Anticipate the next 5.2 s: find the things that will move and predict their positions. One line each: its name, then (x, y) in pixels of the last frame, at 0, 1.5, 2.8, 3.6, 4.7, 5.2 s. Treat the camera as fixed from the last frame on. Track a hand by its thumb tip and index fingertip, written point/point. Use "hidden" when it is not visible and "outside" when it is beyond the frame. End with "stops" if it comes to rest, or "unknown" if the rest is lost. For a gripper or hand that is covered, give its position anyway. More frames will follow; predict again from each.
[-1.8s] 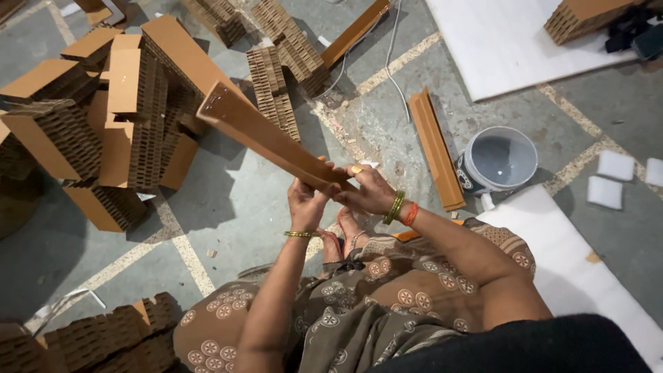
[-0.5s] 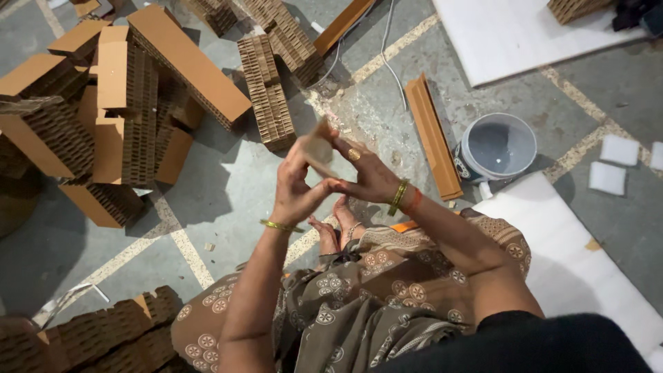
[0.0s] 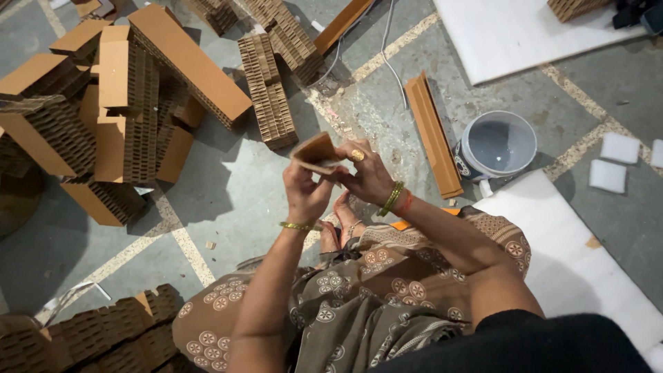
brown L-shaped cardboard edge strip: (319, 155) (306, 154) (222, 130) (211, 109) (306, 162) (309, 164)
left hand: (340, 169)/(333, 152) (307, 152)/(290, 130) (329, 178)/(308, 142) (321, 171)/(314, 161) (321, 160)/(318, 152) (316, 167)/(306, 147)
right hand: (332, 174)/(332, 153) (331, 188)/(324, 149) (328, 191)/(324, 146) (326, 188)/(337, 176) (326, 184)/(329, 173) (320, 178)/(320, 155)

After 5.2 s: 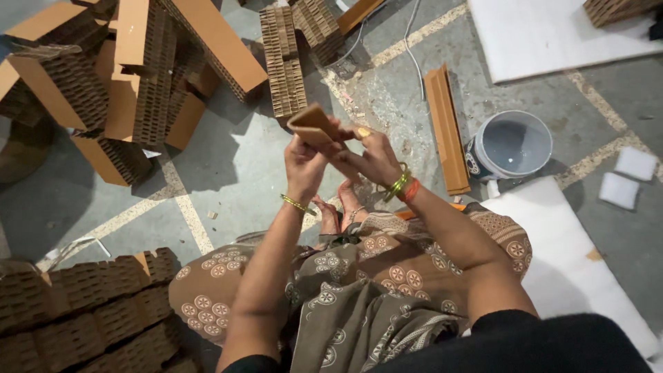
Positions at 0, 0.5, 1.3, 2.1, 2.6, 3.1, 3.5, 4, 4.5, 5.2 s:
brown L-shaped cardboard edge strip: (327, 142) (345, 147) (334, 120) (403, 81) (417, 63) (402, 87) (358, 161) (319, 169) (318, 175) (321, 184)
honeycomb cardboard block: (284, 64) (284, 64) (284, 64) (284, 64) (287, 83) (286, 121) (299, 157) (306, 164) stops
left hand: (335, 146)/(327, 124) (343, 136)/(331, 110) (277, 95)/(266, 82) (320, 103)/(303, 98) (309, 133)/(283, 111) (280, 167)/(270, 133) (266, 180)/(274, 157) (251, 195)/(255, 190) (257, 205)/(255, 196) (267, 214)/(268, 213)
right hand: (336, 157)/(339, 134) (350, 161)/(350, 140) (399, 148)/(399, 92) (468, 54)/(489, 44) (465, 39)/(503, 18) (452, 52)/(483, 28) (421, 106)/(421, 102) (386, 134)/(385, 137) (379, 142)/(380, 147) (371, 156)/(384, 162)

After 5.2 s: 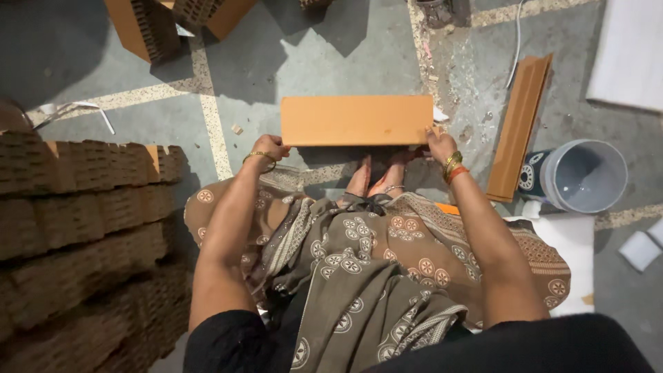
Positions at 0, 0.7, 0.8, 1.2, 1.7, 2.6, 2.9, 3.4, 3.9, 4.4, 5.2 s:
brown L-shaped cardboard edge strip: (357, 135) (353, 132) (353, 131) (352, 131) (350, 129) (357, 120) (357, 121) (349, 123) (339, 126) (343, 117) (341, 108)
honeycomb cardboard block: (357, 114) (357, 114) (357, 114) (357, 114) (353, 112) (357, 101) (358, 104) (350, 108) (343, 109) (347, 101) (345, 92)
left hand: (288, 147)/(287, 146) (282, 144)/(273, 134) (282, 145)/(272, 130) (284, 144)/(273, 115) (286, 143)/(277, 116) (299, 131)/(316, 80) (299, 130)/(318, 84) (308, 146)/(310, 89) (327, 136)/(326, 91) (304, 133)/(303, 84) (335, 98)/(332, 72)
right hand: (424, 124)/(431, 134) (416, 145)/(426, 123) (416, 145)/(426, 116) (410, 151)/(425, 108) (409, 151)/(402, 98) (403, 142)/(386, 91) (399, 137)/(385, 94) (366, 141)/(356, 97) (353, 142)/(343, 103) (373, 112)/(378, 86) (347, 94)/(355, 74)

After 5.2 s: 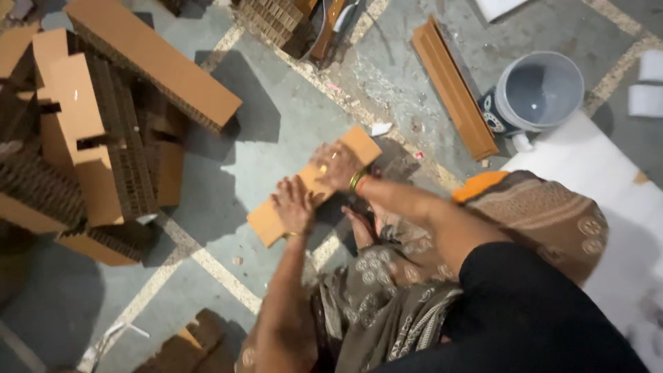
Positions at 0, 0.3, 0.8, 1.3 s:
brown L-shaped cardboard edge strip: (320, 195) (334, 212) (323, 205) (331, 208)
honeycomb cardboard block: (313, 183) (327, 202) (316, 193) (323, 198)
left hand: (310, 190)/(292, 174) (327, 197)/(314, 182) (303, 201)/(288, 188) (272, 230)/(269, 220)
right hand: (317, 180)/(312, 160) (327, 198)/(321, 184) (326, 180)/(322, 167) (355, 169)/(349, 152)

